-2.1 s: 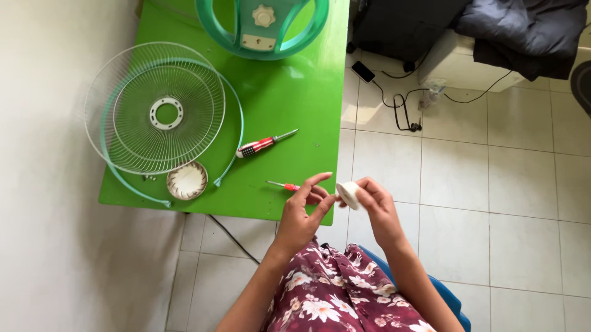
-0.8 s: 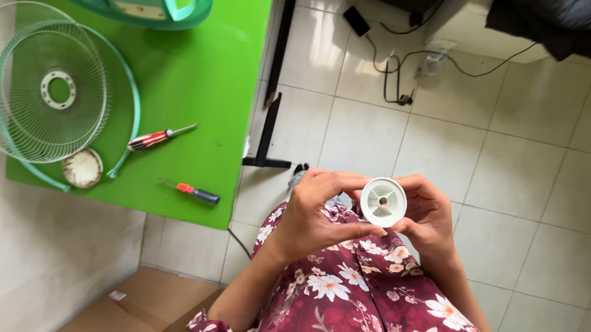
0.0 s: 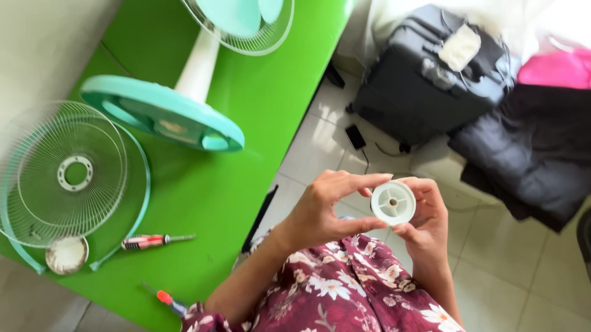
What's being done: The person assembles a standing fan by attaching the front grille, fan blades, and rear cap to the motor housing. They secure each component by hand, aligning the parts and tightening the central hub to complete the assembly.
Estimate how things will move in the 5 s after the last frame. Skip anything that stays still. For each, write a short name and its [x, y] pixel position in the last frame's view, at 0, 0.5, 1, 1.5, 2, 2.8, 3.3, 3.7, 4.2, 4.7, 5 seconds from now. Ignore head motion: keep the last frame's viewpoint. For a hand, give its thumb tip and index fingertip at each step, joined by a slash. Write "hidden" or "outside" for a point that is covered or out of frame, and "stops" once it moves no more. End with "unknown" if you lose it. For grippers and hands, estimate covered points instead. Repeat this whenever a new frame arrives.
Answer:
white round blade cap: [393, 203] [372, 73] [335, 15] outside outside outside outside outside outside outside outside
teal and white table fan: [199, 65] [199, 65] [199, 65] [199, 65] [199, 65] [199, 65] [199, 65] [199, 65] [199, 65] [162, 6] [166, 11]
teal three-blade propeller: [242, 13] [242, 13] [242, 13] [242, 13] [242, 13] [310, 29] [310, 19] [302, 14] outside [235, 13] [242, 27]
left hand: [382, 228]/[387, 180] [374, 88]/[356, 55] [346, 22]/[322, 1] [330, 18]/outside outside outside outside outside outside outside outside
right hand: [394, 227]/[403, 189] [385, 89]/[374, 67] [347, 30]/[334, 16] outside [279, 6]/outside outside outside outside outside outside outside

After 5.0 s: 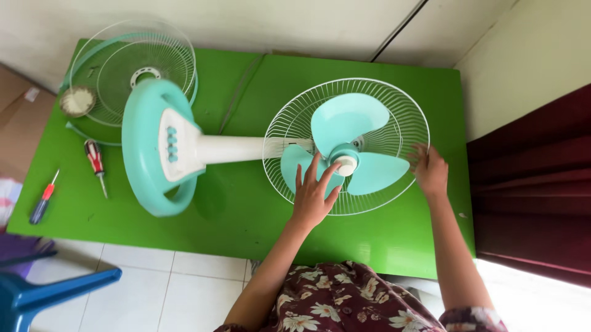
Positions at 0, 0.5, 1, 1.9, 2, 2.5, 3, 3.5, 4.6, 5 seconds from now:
white round blade cap: [344, 166] [318, 212] [260, 257] [221, 278] [216, 282] [182, 302] [185, 296] [196, 304] [277, 273] [282, 274]
teal and white table fan: [254, 148] [241, 172] [185, 211] [151, 220] [143, 221] [120, 227] [127, 223] [141, 236] [201, 231] [201, 231]
teal three-blade propeller: [344, 157] [320, 205] [260, 258] [219, 276] [213, 282] [187, 295] [192, 287] [206, 287] [278, 269] [282, 270]
left hand: [340, 188]/[337, 163] [321, 225]/[317, 202] [262, 268]/[257, 248] [223, 277]/[216, 291] [210, 276]/[211, 303] [188, 313]/[172, 301] [193, 311]/[191, 304] [205, 308]/[205, 300] [267, 283]/[276, 267] [273, 280]/[278, 262]
right hand: [422, 151]/[416, 146] [399, 222]/[395, 213] [319, 285]/[342, 266] [271, 314]/[278, 311] [264, 317]/[272, 316] [245, 328]/[251, 326] [245, 324]/[252, 321] [254, 323]/[262, 317] [271, 281]/[286, 274] [279, 285]/[280, 268]

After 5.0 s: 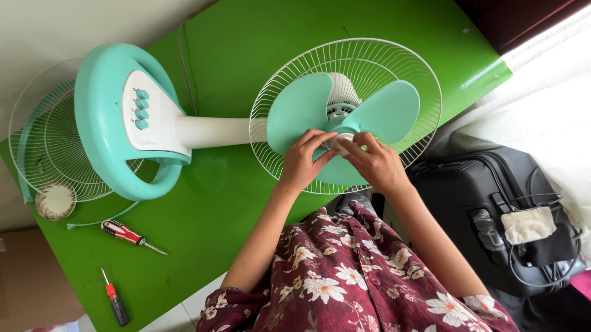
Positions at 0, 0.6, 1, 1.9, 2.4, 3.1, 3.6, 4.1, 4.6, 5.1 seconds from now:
white round blade cap: [344, 143] [352, 138] [351, 141] [352, 148] [348, 149] [342, 147] [335, 168] [346, 198] [354, 213] [357, 210]
teal three-blade propeller: [344, 131] [352, 126] [350, 128] [351, 136] [347, 137] [341, 135] [334, 156] [346, 186] [355, 199] [360, 200]
left hand: [337, 153]/[335, 133] [345, 151]/[340, 129] [342, 150]/[347, 132] [346, 159]/[348, 135] [343, 157]/[342, 139] [340, 162]/[337, 138] [333, 180]/[317, 166] [355, 210]/[340, 194] [361, 218]/[346, 212] [367, 213]/[350, 214]
right hand: [345, 156]/[339, 138] [349, 154]/[358, 137] [346, 157]/[366, 145] [357, 161]/[352, 146] [356, 162]/[340, 147] [344, 160]/[350, 144] [337, 180]/[339, 167] [409, 172]/[420, 162] [421, 175]/[439, 168] [426, 178]/[444, 171]

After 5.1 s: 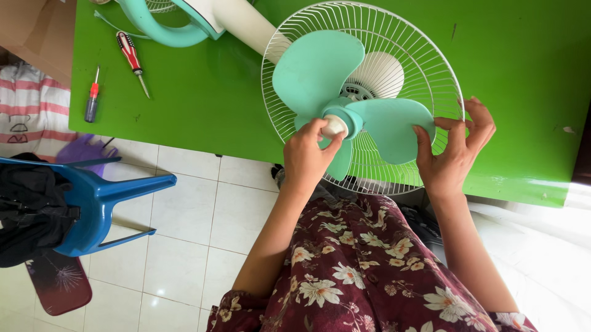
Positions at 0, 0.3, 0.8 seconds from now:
left hand: [342, 134]/[326, 128] [335, 142]/[339, 126] [329, 147]/[334, 130]
right hand: [415, 125]/[437, 125] [415, 127]/[435, 128] [404, 130]/[424, 129]

